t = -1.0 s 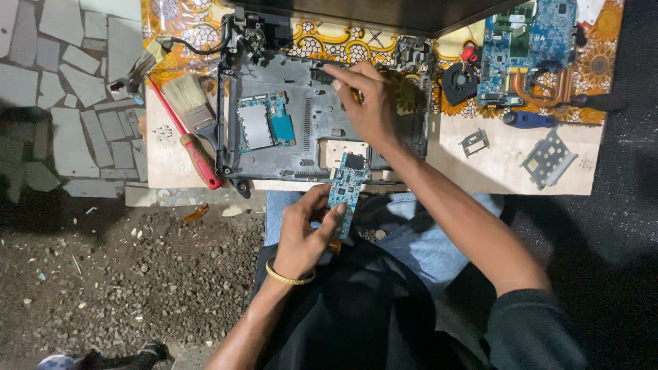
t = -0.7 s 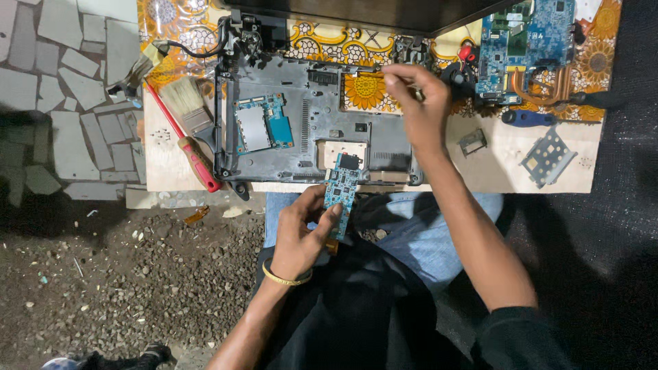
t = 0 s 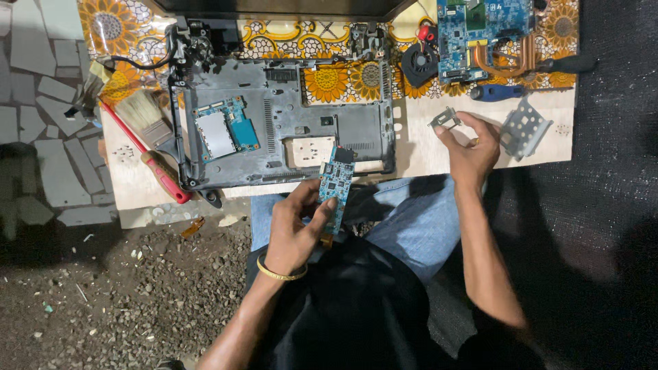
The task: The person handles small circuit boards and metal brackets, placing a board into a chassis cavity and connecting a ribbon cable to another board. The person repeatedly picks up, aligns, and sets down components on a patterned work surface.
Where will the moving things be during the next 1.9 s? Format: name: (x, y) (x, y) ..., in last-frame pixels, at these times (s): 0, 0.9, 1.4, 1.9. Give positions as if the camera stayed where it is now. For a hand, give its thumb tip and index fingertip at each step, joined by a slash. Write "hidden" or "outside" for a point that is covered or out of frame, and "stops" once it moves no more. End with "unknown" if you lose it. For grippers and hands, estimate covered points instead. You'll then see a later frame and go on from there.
narrow blue circuit board with orange ribbon cable: (335, 187) (302, 190) (287, 184) (287, 185)
small metal bracket: (444, 120) (293, 71) (269, 75) (270, 77)
left hand: (334, 201)/(332, 184) (301, 204)/(297, 195) (286, 198)/(286, 189) (288, 198)/(285, 194)
right hand: (437, 129)/(459, 113) (313, 69)/(318, 62) (289, 72)/(294, 74) (291, 75)/(294, 76)

